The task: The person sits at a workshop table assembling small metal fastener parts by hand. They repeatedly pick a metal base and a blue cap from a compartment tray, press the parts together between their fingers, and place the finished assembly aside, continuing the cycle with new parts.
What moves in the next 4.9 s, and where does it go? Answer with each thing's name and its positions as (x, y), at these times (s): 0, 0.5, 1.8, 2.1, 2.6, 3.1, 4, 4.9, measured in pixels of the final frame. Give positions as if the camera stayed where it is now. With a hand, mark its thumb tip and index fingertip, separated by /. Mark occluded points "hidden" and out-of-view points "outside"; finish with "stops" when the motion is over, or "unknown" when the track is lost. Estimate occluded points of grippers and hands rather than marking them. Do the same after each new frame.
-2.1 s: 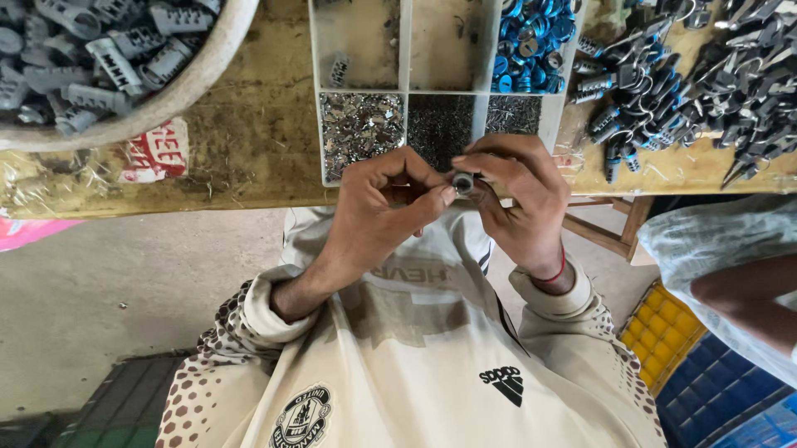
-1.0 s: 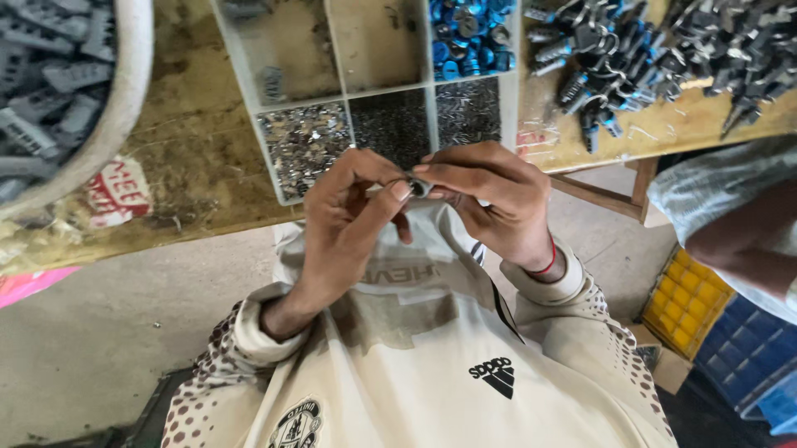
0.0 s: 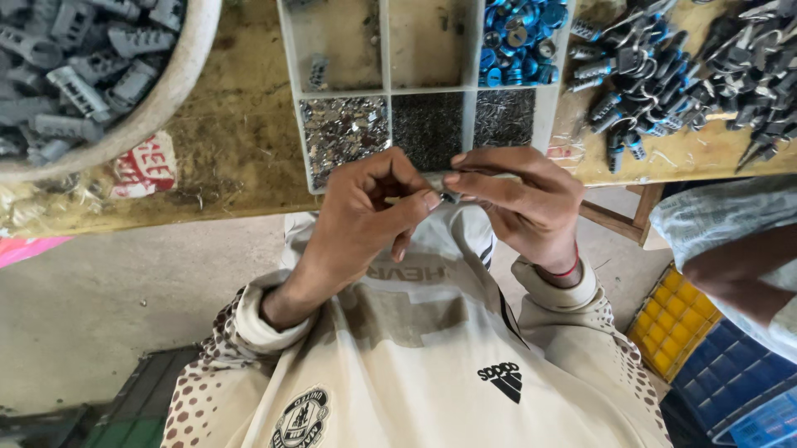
grey slotted lock cylinder: (446, 190) (435, 187) (454, 178) (454, 195) (532, 136) hidden hidden hidden
blue metal cap: hidden hidden (461, 175) (460, 191) (542, 138) hidden hidden hidden
bunch of keys with blue-capped cylinders: (630, 78) (630, 78) (630, 78) (630, 78) (630, 78) (658, 90) (668, 94) outside
left hand: (430, 199)/(415, 204) (423, 192)/(421, 185) (434, 201)/(436, 193) (458, 200)/(464, 175) (551, 153)/(564, 117) (625, 8)/(619, 5) (674, 22)/(669, 23) (350, 98)/(350, 69)
right hand: (466, 185)/(457, 180) (451, 191)/(447, 180) (469, 181)/(464, 166) (459, 198)/(470, 177) (655, 10)/(665, 14) (713, 12)/(691, 26) (713, 35)/(710, 38) outside

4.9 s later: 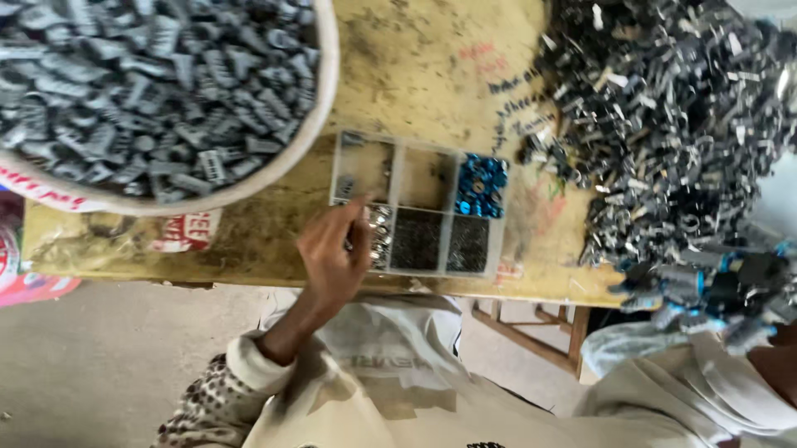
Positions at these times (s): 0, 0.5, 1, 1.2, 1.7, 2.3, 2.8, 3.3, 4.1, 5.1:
small silver metal plate: hidden hidden hidden hidden hidden hidden (353, 260) (405, 276) (430, 257) (414, 272)
left hand: (362, 214)/(370, 195) (377, 212)/(382, 191) (378, 211)/(382, 194) (369, 212)/(374, 194) (352, 251)/(347, 248) (357, 256)/(358, 246) (355, 258)/(349, 248) (396, 274)/(402, 262) (411, 278)/(421, 245) (410, 275)/(411, 268)
right hand: (767, 254)/outside outside outside (548, 101)/(534, 90) (407, 259)/(413, 246) (407, 261)/(416, 250) (422, 243)/(424, 236) (445, 249)/(437, 255) (438, 256)/(435, 250) (470, 263)/(474, 260)

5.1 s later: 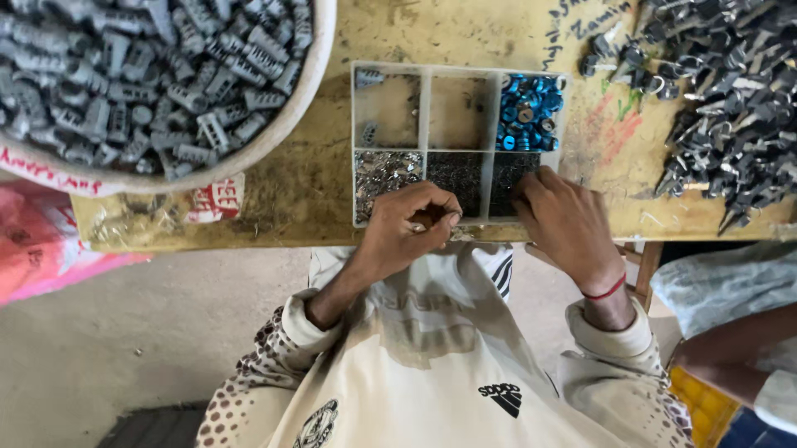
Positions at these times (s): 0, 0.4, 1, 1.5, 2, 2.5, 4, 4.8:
grey slotted lock cylinder: (369, 132) (369, 132) (369, 132) (369, 132) (369, 132) (374, 131) (449, 218) (462, 222)
small silver metal plate: (457, 215) (467, 217) (484, 216) (474, 221) (452, 226) (422, 219) hidden hidden
left hand: (452, 218)/(453, 212) (463, 220)/(463, 210) (473, 219)/(476, 211) (468, 223)/(471, 221) (443, 232)/(448, 229) (414, 225)/(419, 221) (441, 229)/(442, 216) (450, 231)/(462, 228)
right hand: (520, 200)/(525, 195) (507, 204)/(509, 197) (497, 216)/(498, 213) (484, 221)/(486, 220) (459, 228)/(465, 216) (386, 134)/(386, 111) (521, 129)/(527, 117) (549, 132)/(543, 123)

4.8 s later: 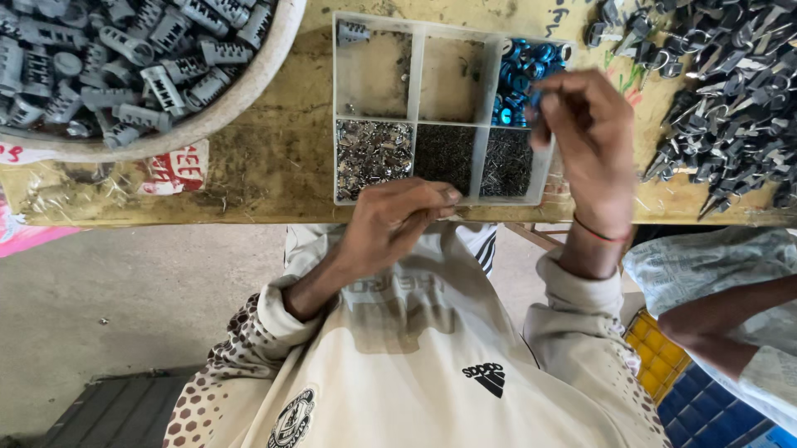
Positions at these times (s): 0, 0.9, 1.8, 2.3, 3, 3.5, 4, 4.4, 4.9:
grey slotted lock cylinder: (448, 199) (464, 211) (456, 200) (459, 203) (588, 123) stops
blue metal cap: (534, 101) (470, 209) (459, 202) (460, 204) (529, 165) (584, 134) stops
pair of black-headed keys on a ring: hidden hidden hidden hidden (572, 176) (579, 156) stops
small silver metal plate: hidden hidden hidden hidden hidden (375, 191) (396, 179) (415, 176) (415, 182)
left hand: (435, 208)/(447, 206) (447, 231)/(455, 221) (460, 211)/(468, 187) (459, 212)/(469, 188) (368, 193)/(361, 193) (371, 197)/(363, 185) (394, 183)/(387, 164) (406, 179)/(411, 167) (404, 187)/(413, 173)
right hand: (545, 105)/(539, 95) (485, 213)/(470, 196) unknown

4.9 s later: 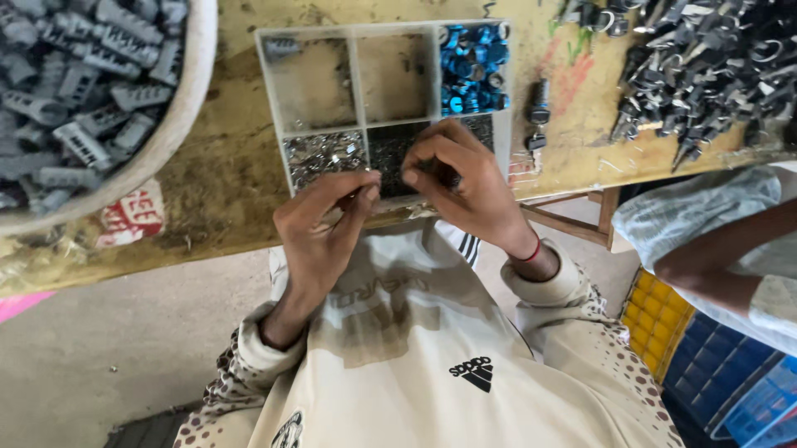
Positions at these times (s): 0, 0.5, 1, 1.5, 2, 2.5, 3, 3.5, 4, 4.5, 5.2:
grey slotted lock cylinder: hidden hidden hidden hidden hidden hidden hidden hidden hidden (311, 54) (413, 205)
small silver metal plate: (377, 184) (411, 195) (412, 203) (412, 201) (405, 198) (419, 203) (425, 203) (423, 210) (389, 196) (401, 214) (403, 210)
left hand: (368, 191)/(373, 176) (401, 199)/(406, 184) (398, 204)/(401, 191) (406, 206)/(405, 195) (401, 199)/(400, 192) (413, 206)/(412, 196) (419, 206)/(425, 198) (414, 216)/(412, 209) (386, 203)/(390, 200) (393, 219)/(394, 211) (402, 215)/(397, 215)
right hand: (410, 173)/(412, 163) (418, 192)/(414, 189) (422, 198)/(426, 179) (422, 191)/(406, 172) (474, 169)/(479, 160) (482, 155)/(484, 151) (436, 210)/(442, 200) (429, 211)/(443, 199) (398, 175)/(390, 159) (327, 64)/(328, 38) (427, 202)/(408, 188)

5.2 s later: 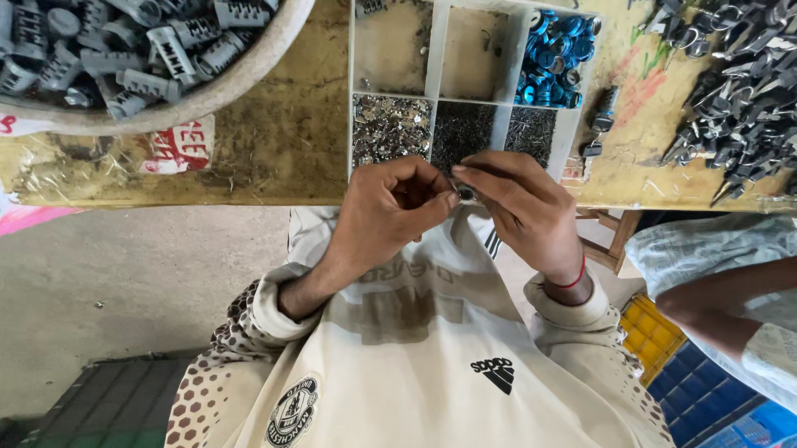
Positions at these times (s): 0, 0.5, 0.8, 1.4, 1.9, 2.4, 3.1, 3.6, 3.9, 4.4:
grey slotted lock cylinder: (608, 101) (608, 101) (608, 101) (608, 101) (608, 101) (608, 101) (604, 153) (473, 151) hidden hidden
blue metal cap: (604, 115) (604, 115) (604, 115) (604, 115) (604, 115) (604, 115) (608, 161) (480, 164) hidden hidden
pair of black-headed keys on a ring: (596, 137) (596, 137) (596, 137) (596, 137) (596, 137) (596, 137) (597, 186) (495, 195) hidden hidden
grey slotted lock cylinder: (463, 190) (470, 194) (464, 193) (467, 196) (484, 191) (471, 208) (490, 202) (478, 205) hidden hidden
blue metal cap: hidden hidden hidden hidden (494, 188) (479, 205) (500, 203) hidden hidden hidden
left hand: (453, 198)/(445, 197) (457, 199)/(449, 199) (462, 198)/(449, 192) (457, 200)/(466, 189) (464, 203)/(472, 195) (468, 212)/(489, 186) (488, 212)/(501, 188) (478, 218)/(475, 195) (417, 190)/(415, 185) (399, 175)/(386, 166)
right hand: (476, 190)/(465, 172) (490, 192)/(473, 177) (484, 201)/(469, 176) (566, 67)/(569, 68) (508, 202)/(498, 179) (485, 211)/(483, 176) (579, 181)/(613, 170) (478, 241)/(492, 182) (566, 101)/(623, 42) (468, 172)/(467, 152)

